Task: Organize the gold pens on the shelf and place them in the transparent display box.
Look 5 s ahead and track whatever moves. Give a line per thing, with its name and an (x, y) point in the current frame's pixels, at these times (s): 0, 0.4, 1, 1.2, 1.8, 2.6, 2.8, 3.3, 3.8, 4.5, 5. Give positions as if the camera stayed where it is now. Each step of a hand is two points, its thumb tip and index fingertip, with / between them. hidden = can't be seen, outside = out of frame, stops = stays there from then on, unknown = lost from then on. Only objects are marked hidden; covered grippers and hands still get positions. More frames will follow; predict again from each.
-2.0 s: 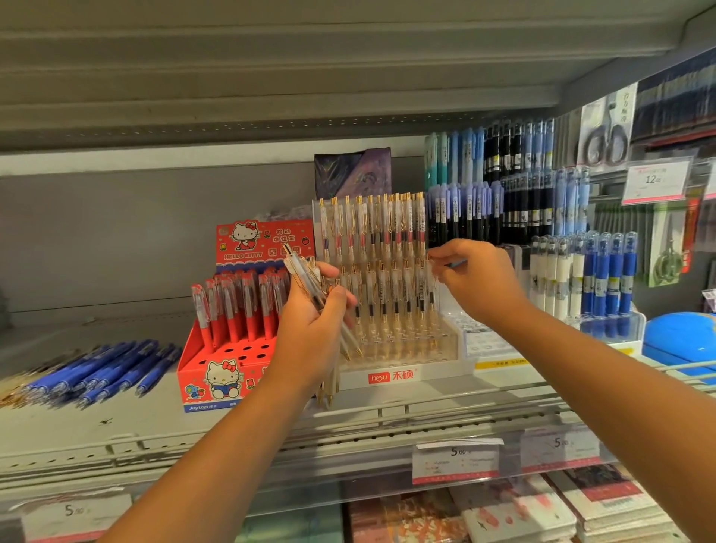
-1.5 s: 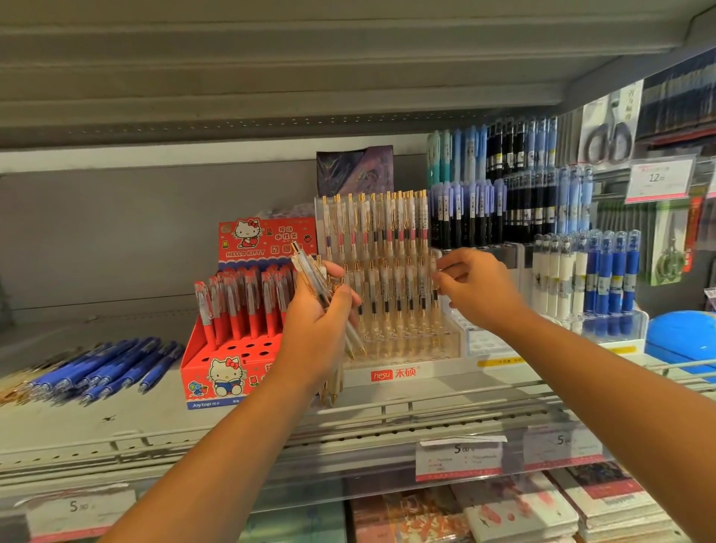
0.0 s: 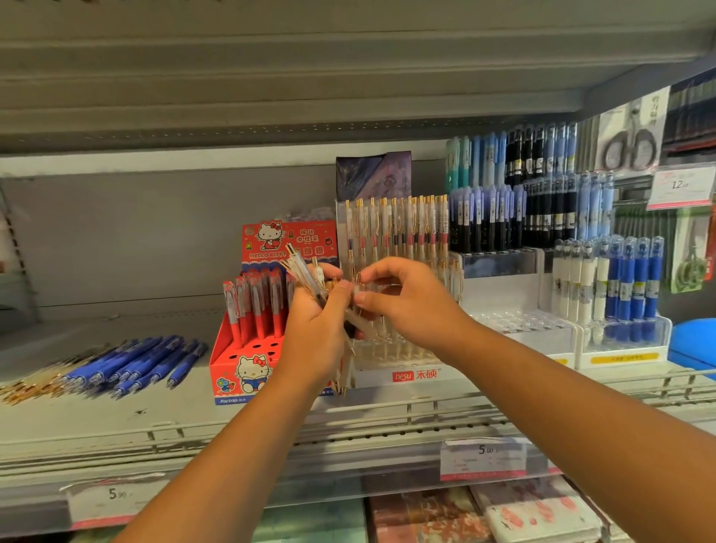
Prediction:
bunch of gold pens: (321, 296) (309, 295) (295, 296) (305, 295) (309, 298) (318, 299) (314, 298) (311, 296) (314, 299) (317, 300) (324, 300)
gold pen: (351, 330) (356, 320) (377, 283) (364, 299) (360, 313) hidden hidden hidden hidden hidden hidden
gold pen: hidden hidden hidden hidden hidden (351, 332) (355, 316) (385, 279) (371, 313) hidden hidden
left hand: (344, 279)/(344, 275) (332, 277)/(329, 270) (314, 277)/(312, 268) (320, 274)/(323, 274) (326, 279)/(328, 272) (337, 281)/(341, 269) (331, 281)/(333, 268) (324, 281)/(328, 277) (325, 280)/(328, 284) (334, 281)/(334, 276) (345, 282)/(345, 272)
right hand: (352, 294)/(355, 279) (354, 285)/(356, 277) (387, 244)/(393, 236) (363, 260)/(367, 251) (354, 288)/(358, 275) (345, 304)/(339, 287) (355, 285)/(355, 269) (394, 246)/(395, 232) (369, 286)/(367, 274) (350, 299)/(344, 287) (349, 306)/(335, 284)

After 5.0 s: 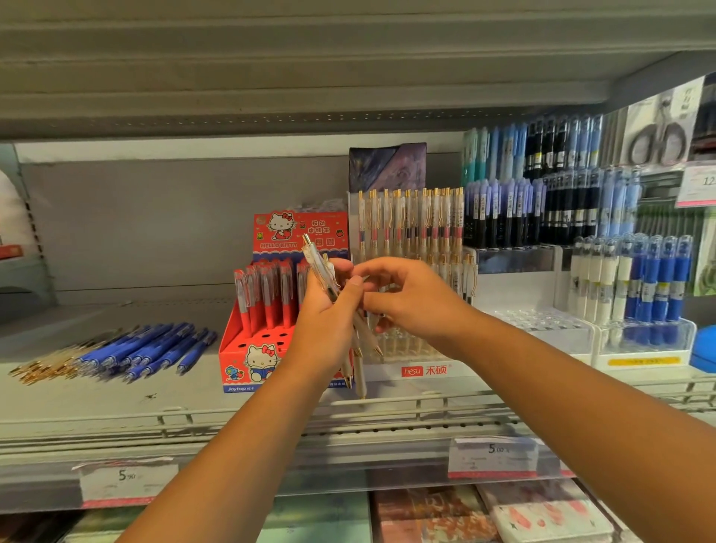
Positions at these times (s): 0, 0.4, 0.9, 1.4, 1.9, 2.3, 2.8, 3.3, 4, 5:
bunch of gold pens: (335, 291) (341, 291) (320, 292) (340, 294) (353, 298) (356, 296) (342, 292) (345, 288) (371, 282) (366, 280)
gold pen: (359, 336) (365, 347) (394, 282) (399, 299) (400, 308) hidden hidden hidden hidden hidden
gold pen: hidden hidden hidden hidden (367, 309) (373, 311) (403, 286) (416, 284) (409, 309) hidden
left hand: (357, 273)/(357, 263) (359, 278)/(364, 262) (336, 265)/(349, 277) (358, 267)/(361, 278) (378, 280)/(380, 276) (389, 285)/(391, 273) (360, 272)/(374, 276) (353, 286)/(358, 284) (374, 287)/(387, 276) (374, 288)/(388, 274)
right hand: (360, 298)/(346, 275) (361, 307)/(334, 298) (405, 242)/(407, 234) (402, 259)/(403, 248) (402, 265)/(396, 256) (375, 268)/(374, 270) (415, 245)/(418, 232) (421, 245)/(421, 229) (406, 273)/(409, 258) (417, 259)/(422, 254)

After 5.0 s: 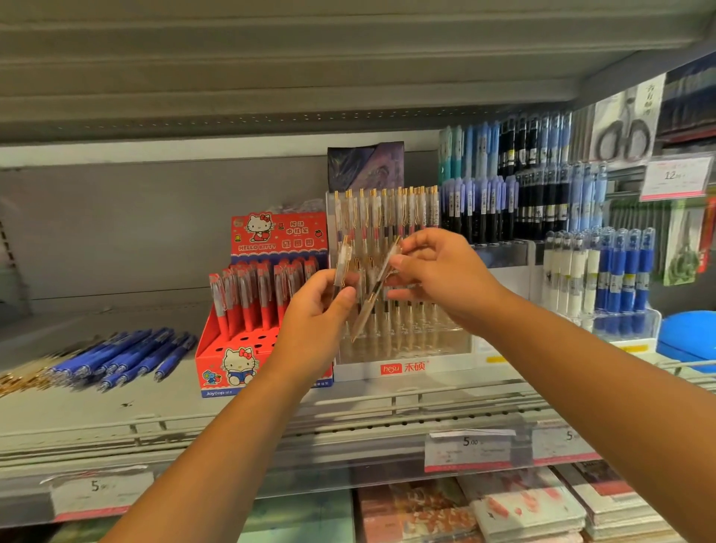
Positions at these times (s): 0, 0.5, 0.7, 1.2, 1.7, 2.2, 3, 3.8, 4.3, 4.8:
bunch of gold pens: (31, 373) (31, 373) (31, 373) (31, 373) (31, 373) (31, 373) (31, 373) (31, 373) (31, 373) outside
gold pen: (377, 289) (408, 282) (398, 301) (407, 305) hidden hidden hidden hidden hidden hidden
gold pen: hidden (354, 282) (363, 290) (362, 312) (396, 295) (429, 281) (412, 298) hidden hidden hidden
left hand: (349, 287)/(363, 274) (353, 287)/(369, 272) (360, 296)/(366, 275) (365, 301)/(364, 277) (406, 294)/(402, 277) (412, 307)/(401, 244) (406, 302)/(399, 246) (205, 357)/(201, 330) outside (55, 346)/(22, 366)
right hand: (391, 258)/(396, 253) (416, 250)/(418, 238) (399, 268)/(399, 259) (403, 274)/(402, 262) (398, 273)/(409, 253) (436, 256)/(446, 237) (412, 286)/(414, 262) (255, 351)/(251, 337) (34, 348)/(37, 347) (66, 352)/(73, 356)

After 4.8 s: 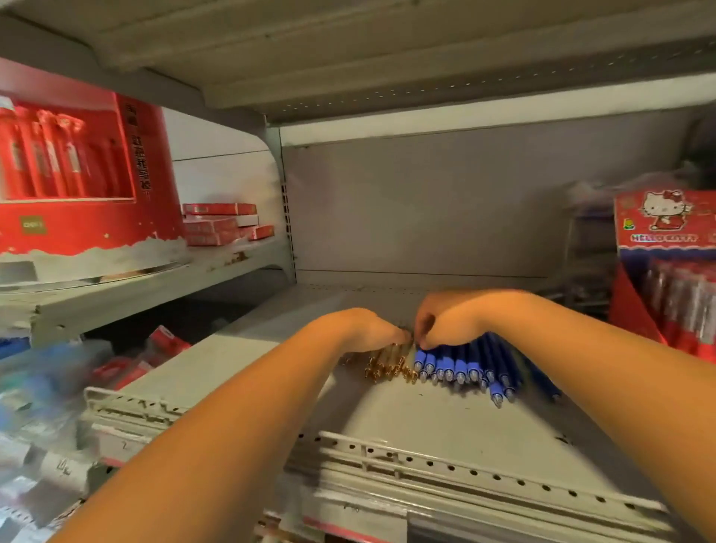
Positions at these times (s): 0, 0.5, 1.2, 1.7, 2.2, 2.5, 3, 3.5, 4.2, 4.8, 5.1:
bunch of gold pens: (383, 358) (387, 356) (387, 359) (359, 354) (368, 357) (380, 346) (422, 291) outside outside outside outside
gold pen: hidden hidden (414, 366) (411, 366) (418, 317) (435, 289) (526, 295) outside hidden outside outside
left hand: (406, 333)/(383, 351) (410, 346)/(392, 349) (413, 361)/(389, 361) (381, 355)/(363, 361) (372, 354)/(356, 368) (371, 350)/(362, 362) (437, 290)/(427, 287) outside outside outside outside
right hand: (418, 342)/(416, 346) (416, 348)/(407, 349) (403, 362)/(419, 354) (407, 350)/(423, 340) (414, 308)/(427, 325) (435, 290)/(437, 302) (513, 279)/(501, 276) outside unknown

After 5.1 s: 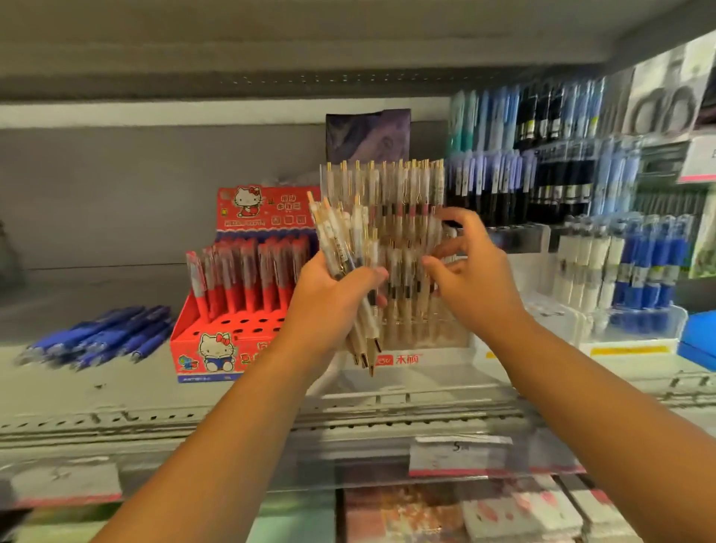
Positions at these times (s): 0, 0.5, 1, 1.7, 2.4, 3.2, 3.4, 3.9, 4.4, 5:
bunch of gold pens: (351, 280) (346, 294) (354, 296) (348, 290) (351, 293) (353, 296) (355, 298) (351, 292) (346, 287) (345, 288)
gold pen: (428, 269) (424, 286) hidden hidden hidden hidden hidden hidden hidden hidden
gold pen: hidden hidden hidden (401, 313) (453, 268) hidden hidden hidden hidden hidden
gold pen: hidden hidden hidden hidden hidden hidden (372, 292) (388, 302) (457, 256) (451, 289)
left hand: (382, 268)/(379, 255) (372, 279)/(373, 261) (381, 280)/(382, 261) (379, 280)/(385, 260) (378, 288)/(378, 277) (379, 288)/(382, 277) (382, 292)/(394, 269) (384, 286)/(391, 270) (363, 279)/(370, 260) (363, 286)/(365, 270)
right hand: (422, 255)/(435, 213) (414, 276)/(428, 240) (410, 260)/(412, 231) (405, 259)/(415, 248) (447, 227)/(469, 219) (422, 251)/(420, 241) (376, 270)/(373, 252) (396, 267)/(396, 259) (476, 210)/(476, 200) (451, 252)/(453, 244)

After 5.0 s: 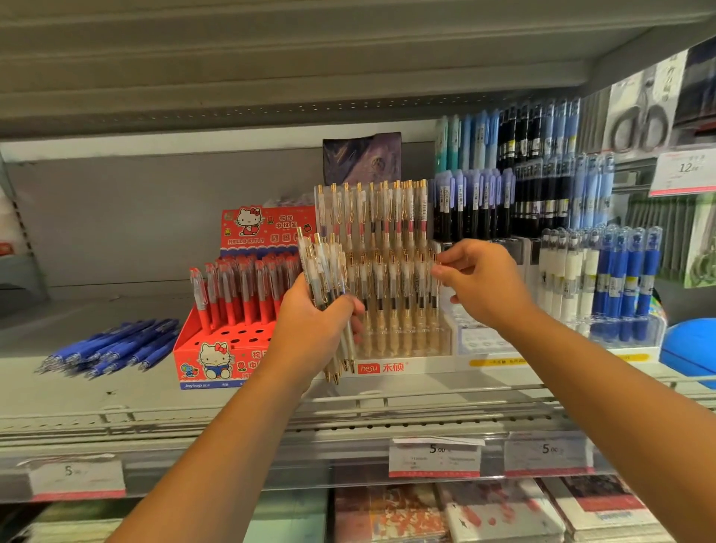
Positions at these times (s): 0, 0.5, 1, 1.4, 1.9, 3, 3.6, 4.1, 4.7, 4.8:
bunch of gold pens: (330, 300) (337, 300) (312, 294) (267, 297) (272, 301) (283, 306) (280, 304) (280, 306) (287, 311) (289, 312)
gold pen: hidden hidden (356, 287) (327, 277) (323, 310) hidden hidden hidden hidden hidden
gold pen: hidden hidden hidden hidden hidden (334, 317) (339, 279) (337, 303) hidden hidden
left hand: (347, 297)/(349, 283) (358, 296)/(356, 274) (333, 289)/(334, 257) (286, 287)/(288, 272) (295, 291)/(292, 276) (303, 300)/(312, 291) (303, 294)/(301, 273) (305, 297)/(304, 278) (317, 306)/(318, 291) (318, 308)/(322, 290)
right hand: (432, 265)/(434, 258) (405, 257)/(409, 243) (360, 255)/(366, 235) (330, 246)/(333, 225) (318, 289)/(323, 270) (345, 278)/(337, 270) (347, 246)/(345, 227) (340, 270)/(335, 253) (327, 280)/(330, 265) (323, 286)/(324, 272)

